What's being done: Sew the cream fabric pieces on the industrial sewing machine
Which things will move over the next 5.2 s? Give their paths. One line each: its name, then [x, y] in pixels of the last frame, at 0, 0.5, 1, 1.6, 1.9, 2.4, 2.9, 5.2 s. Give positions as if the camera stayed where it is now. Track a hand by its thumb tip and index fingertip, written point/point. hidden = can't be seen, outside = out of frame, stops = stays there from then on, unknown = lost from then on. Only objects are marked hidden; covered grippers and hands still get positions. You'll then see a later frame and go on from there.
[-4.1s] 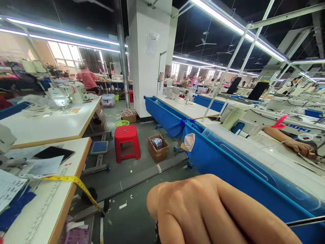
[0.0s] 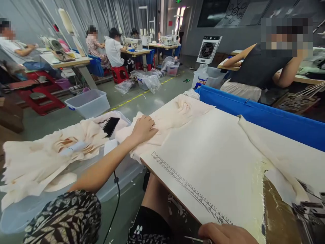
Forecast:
wooden-handled awl: hidden [195, 144] [184, 131] [187, 112] [188, 115] [198, 119] [209, 150] hidden
stack of cream fabric pieces: [161, 124] [165, 122] [158, 126] [163, 130] [167, 134] [168, 134] [166, 131] [181, 130]
left hand: [157, 129]/[153, 127] [159, 130]/[157, 135] [154, 172]/[159, 159] [150, 135]/[150, 125] [157, 137]/[155, 128] [169, 144]/[166, 134] [157, 138]/[161, 138] outside/[294, 218]

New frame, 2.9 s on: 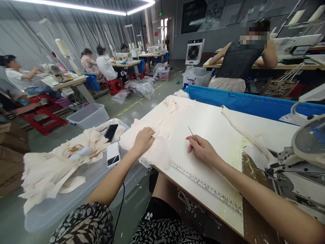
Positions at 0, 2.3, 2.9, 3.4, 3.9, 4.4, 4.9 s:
wooden-handled awl: [194, 138] hidden hidden hidden outside outside outside
stack of cream fabric pieces: [158, 129] [170, 124] stops
sheer cream fabric piece: hidden outside [274, 240] outside outside [292, 234] [271, 225]
left hand: [152, 136]/[155, 135] [268, 201]/[269, 181] [267, 192]/[269, 179] [270, 202]/[271, 189] [271, 202]/[272, 191] [270, 200]/[272, 188] [263, 188]/[269, 183]

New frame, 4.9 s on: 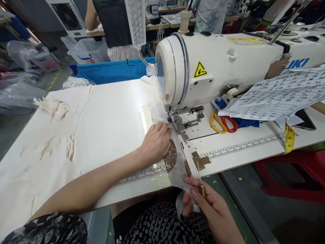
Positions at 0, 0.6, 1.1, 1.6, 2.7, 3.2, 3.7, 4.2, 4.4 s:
wooden-handled awl: [202, 187] [209, 186] [209, 184] [213, 191] [191, 156] [179, 136] [177, 134] stops
sheer cream fabric piece: [180, 159] [182, 157] [182, 154] [188, 161] [183, 162] [171, 139] [169, 137] stops
left hand: [169, 137]/[172, 129] [169, 135]/[171, 127] [172, 141]/[175, 132] [171, 138]/[173, 130] [166, 125]/[168, 126] stops
right hand: [193, 184]/[184, 178] [200, 184]/[192, 180] [199, 182]/[191, 177] [202, 189]/[192, 180] [195, 164]/[184, 153] [184, 141]/[180, 137] [181, 140]/[178, 135] stops

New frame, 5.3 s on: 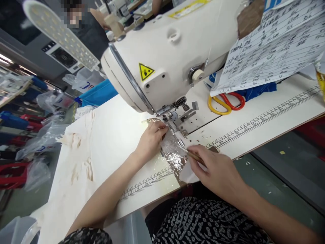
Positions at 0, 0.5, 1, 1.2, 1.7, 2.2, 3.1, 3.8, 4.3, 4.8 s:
wooden-handled awl: [189, 152] [231, 194] [231, 184] [230, 177] [219, 185] [215, 172] [193, 154] [185, 148] [177, 160] [179, 136]
sheer cream fabric piece: [178, 152] [199, 168] [204, 170] [205, 170] [195, 169] [192, 165] [180, 159] [176, 155] [171, 157] [168, 142]
left hand: [165, 132]/[169, 131] [167, 137]/[172, 128] [166, 137]/[171, 129] [164, 136]/[171, 127] [164, 138]/[170, 127] [162, 133]/[171, 129] [160, 132]/[168, 127] [164, 133]/[169, 126] [163, 125]/[167, 124] [161, 125]/[164, 126]
right hand: [192, 151]/[185, 151] [229, 198]/[217, 193] [226, 188]/[218, 184] [222, 179]/[217, 181] [209, 188]/[204, 188] [209, 177]/[202, 170] [192, 157]/[186, 152] [183, 153]/[178, 148] [178, 166]/[168, 158] [182, 139]/[179, 132]

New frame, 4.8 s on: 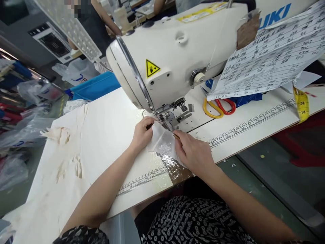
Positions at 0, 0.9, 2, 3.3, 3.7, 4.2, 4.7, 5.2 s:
wooden-handled awl: [175, 136] [171, 133] [172, 134] [193, 159] [188, 155] [182, 150] [175, 143] [177, 147]
sheer cream fabric piece: [164, 141] [164, 140] [165, 142] [178, 155] [176, 153] [171, 146] [166, 143] [165, 142]
left hand: [158, 124]/[161, 126] [158, 125]/[159, 125] [157, 125]/[163, 127] [164, 139]/[166, 126] [168, 143]/[169, 129] [169, 144]/[169, 130] [164, 136]/[164, 125] [170, 141]/[168, 129]
right hand: [178, 138]/[175, 132] [175, 138]/[173, 131] [176, 138]/[173, 131] [200, 163]/[193, 158] [195, 158]/[189, 155] [189, 155]/[183, 151] [183, 147]/[177, 144] [183, 153]/[178, 150]

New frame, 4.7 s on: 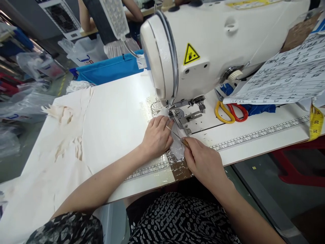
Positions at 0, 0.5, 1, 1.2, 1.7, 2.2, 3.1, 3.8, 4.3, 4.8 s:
wooden-handled awl: [182, 140] [184, 144] [210, 145] [211, 145] [212, 145] [210, 145] [178, 133] [173, 141] [177, 145] [163, 146]
sheer cream fabric piece: [174, 139] [174, 137] [163, 122] [162, 120] [161, 117] [157, 113] [156, 110] [154, 108] [149, 108] [149, 108]
left hand: [171, 132]/[172, 121] [176, 137]/[176, 126] [178, 139]/[178, 128] [174, 139]/[177, 128] [177, 141]/[178, 128] [176, 137]/[176, 124] [171, 131]/[173, 122] [159, 119]/[166, 113] [99, 171]/[98, 164] [58, 181]/[71, 175]
right hand: [190, 146]/[184, 142] [190, 151]/[184, 147] [209, 152]/[205, 147] [210, 151]/[206, 147] [209, 151]/[204, 146] [208, 152]/[208, 138] [179, 142]/[176, 137] [174, 153]/[168, 143] [179, 154]/[177, 141] unknown

